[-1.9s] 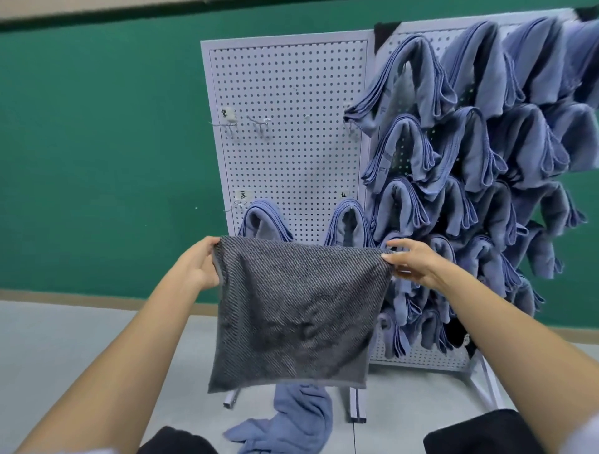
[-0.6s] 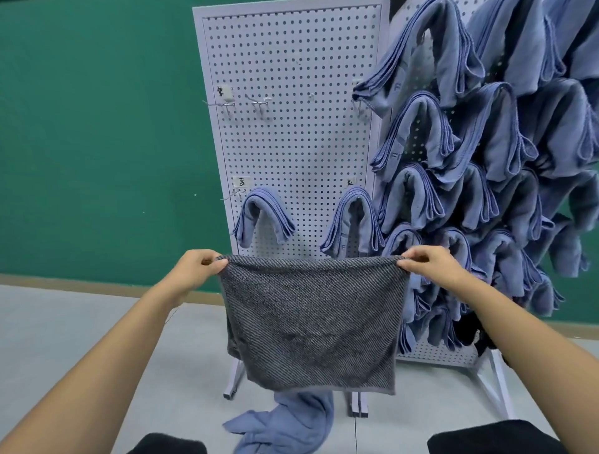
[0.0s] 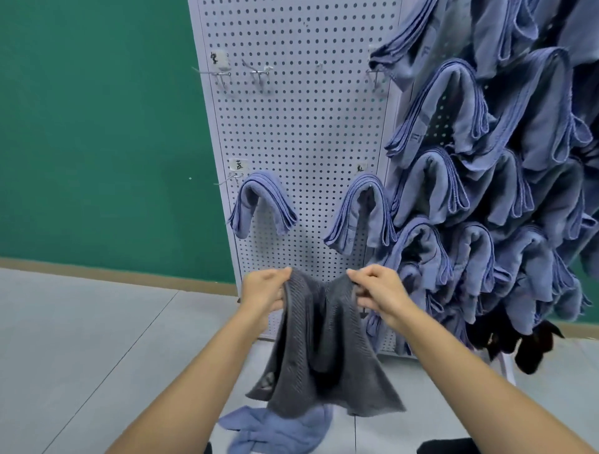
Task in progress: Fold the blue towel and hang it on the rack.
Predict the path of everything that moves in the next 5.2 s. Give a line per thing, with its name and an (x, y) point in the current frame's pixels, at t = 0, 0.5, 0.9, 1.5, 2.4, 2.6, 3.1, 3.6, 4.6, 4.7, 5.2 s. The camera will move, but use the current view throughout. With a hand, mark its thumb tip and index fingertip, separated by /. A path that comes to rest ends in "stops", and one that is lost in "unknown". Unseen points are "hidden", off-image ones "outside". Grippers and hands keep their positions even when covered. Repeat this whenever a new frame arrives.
dark gray striped towel: (323, 346) (312, 340) (320, 331) (332, 293) (338, 265) (331, 248) (334, 279) (358, 280) (275, 213) (273, 205) (266, 146)
left hand: (292, 270)/(294, 278) (320, 282)/(318, 274) (301, 270)/(309, 262) (293, 302)/(280, 303) (236, 243)/(243, 233) (220, 241)/(231, 232) (257, 279)/(236, 268) (318, 268)/(307, 251) (266, 205)/(266, 200) (264, 199)/(266, 199) (235, 160)/(248, 156)
right hand: (348, 272)/(355, 280) (339, 283)/(320, 272) (334, 291)/(335, 283) (326, 200)/(353, 213) (440, 258)/(424, 244) (440, 254)/(424, 242) (422, 240)/(424, 241) (327, 182)/(333, 184) (271, 245)/(283, 196) (279, 230)/(285, 182) (299, 147)/(287, 136)

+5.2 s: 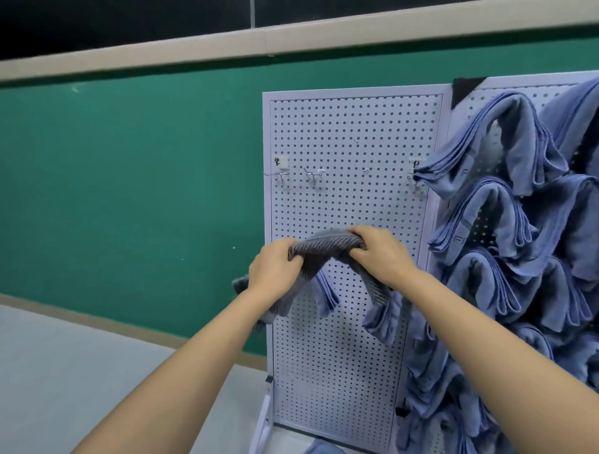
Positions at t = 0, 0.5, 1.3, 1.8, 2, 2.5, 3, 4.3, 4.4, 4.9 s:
dark gray striped towel: (326, 245) (301, 140) (310, 179) (306, 185) stops
blue towel with Yoga Fitness print: (324, 447) (324, 447) (324, 447) (324, 447) (324, 447) (324, 447) (335, 420) outside outside outside
left hand: (295, 253)/(306, 249) (275, 144)/(281, 146) (298, 203)/(290, 185) (297, 331)/(300, 332) (303, 416)/(307, 424) outside outside (315, 373)/(321, 375) (309, 375)/(319, 374) (303, 364)/(303, 372)
right hand: (352, 245)/(341, 234) (324, 142)/(322, 139) (317, 212)/(333, 181) (333, 357)/(333, 352) (345, 448)/(343, 446) outside outside (416, 380)/(442, 393) (423, 392)/(444, 393) (427, 380)/(446, 392)

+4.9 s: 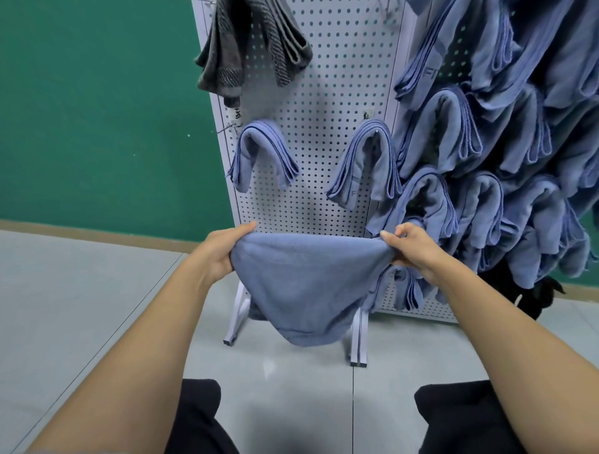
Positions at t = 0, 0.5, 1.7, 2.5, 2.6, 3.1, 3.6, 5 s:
blue towel with Yoga Fitness print: (309, 283) (302, 301) (319, 264) (333, 254) (330, 249) (322, 240) (329, 268) (347, 282)
left hand: (258, 225)/(258, 232) (250, 231)/(256, 230) (248, 195)/(237, 204) (251, 198)/(262, 181) (248, 194)/(259, 189) (237, 179)/(247, 184) (308, 222)/(310, 225) (317, 226)/(325, 225)
right hand: (381, 231)/(397, 238) (376, 251)/(370, 239) (408, 209)/(412, 205) (421, 196)/(417, 186) (423, 200)/(418, 193) (418, 180)/(417, 190) (349, 229)/(349, 227) (339, 231)/(357, 239)

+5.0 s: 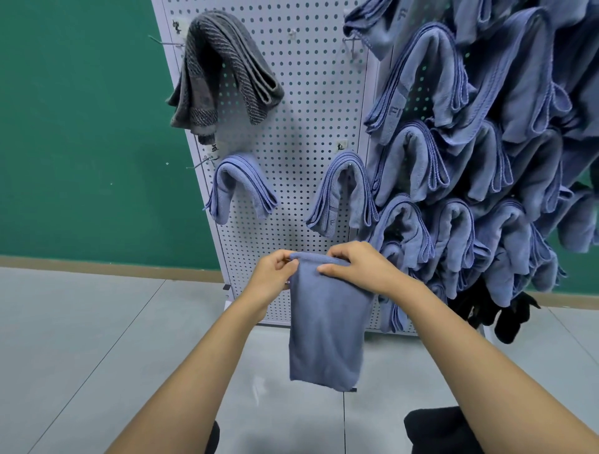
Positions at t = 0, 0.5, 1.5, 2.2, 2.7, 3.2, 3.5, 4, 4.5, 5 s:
blue towel with Yoga Fitness print: (328, 318) (328, 229) (330, 223) (338, 193) (348, 188) (373, 251) (318, 183) (327, 203) (343, 139) (335, 112)
left hand: (296, 261)/(304, 260) (290, 281)/(308, 300) (231, 210)/(244, 202) (211, 181)/(224, 182) (262, 232)/(255, 219) (323, 248)/(317, 210) (331, 229)/(299, 187) (298, 184)/(308, 179) (325, 144)/(331, 149) (303, 109)/(316, 104)
right hand: (317, 267)/(335, 274) (339, 151)/(359, 168) (427, 206)/(425, 212) (457, 166)/(442, 169) (433, 108)/(429, 92) (344, 140)/(347, 136) (350, 102)/(354, 104) (384, 173)/(374, 156) (377, 142)/(364, 117) (362, 115)/(356, 117)

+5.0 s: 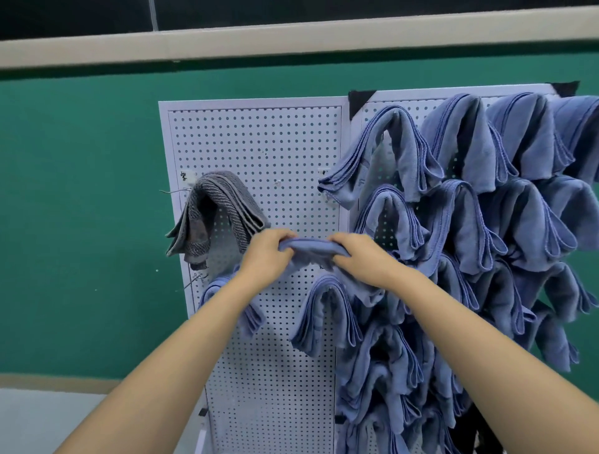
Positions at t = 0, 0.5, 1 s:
blue towel with Yoga Fitness print: (314, 251) (323, 160) (322, 183)
left hand: (286, 249)/(297, 243) (297, 164)/(310, 154) (302, 190)/(315, 181)
right hand: (337, 254)/(332, 255) (351, 165)/(336, 149) (341, 192)/(336, 179)

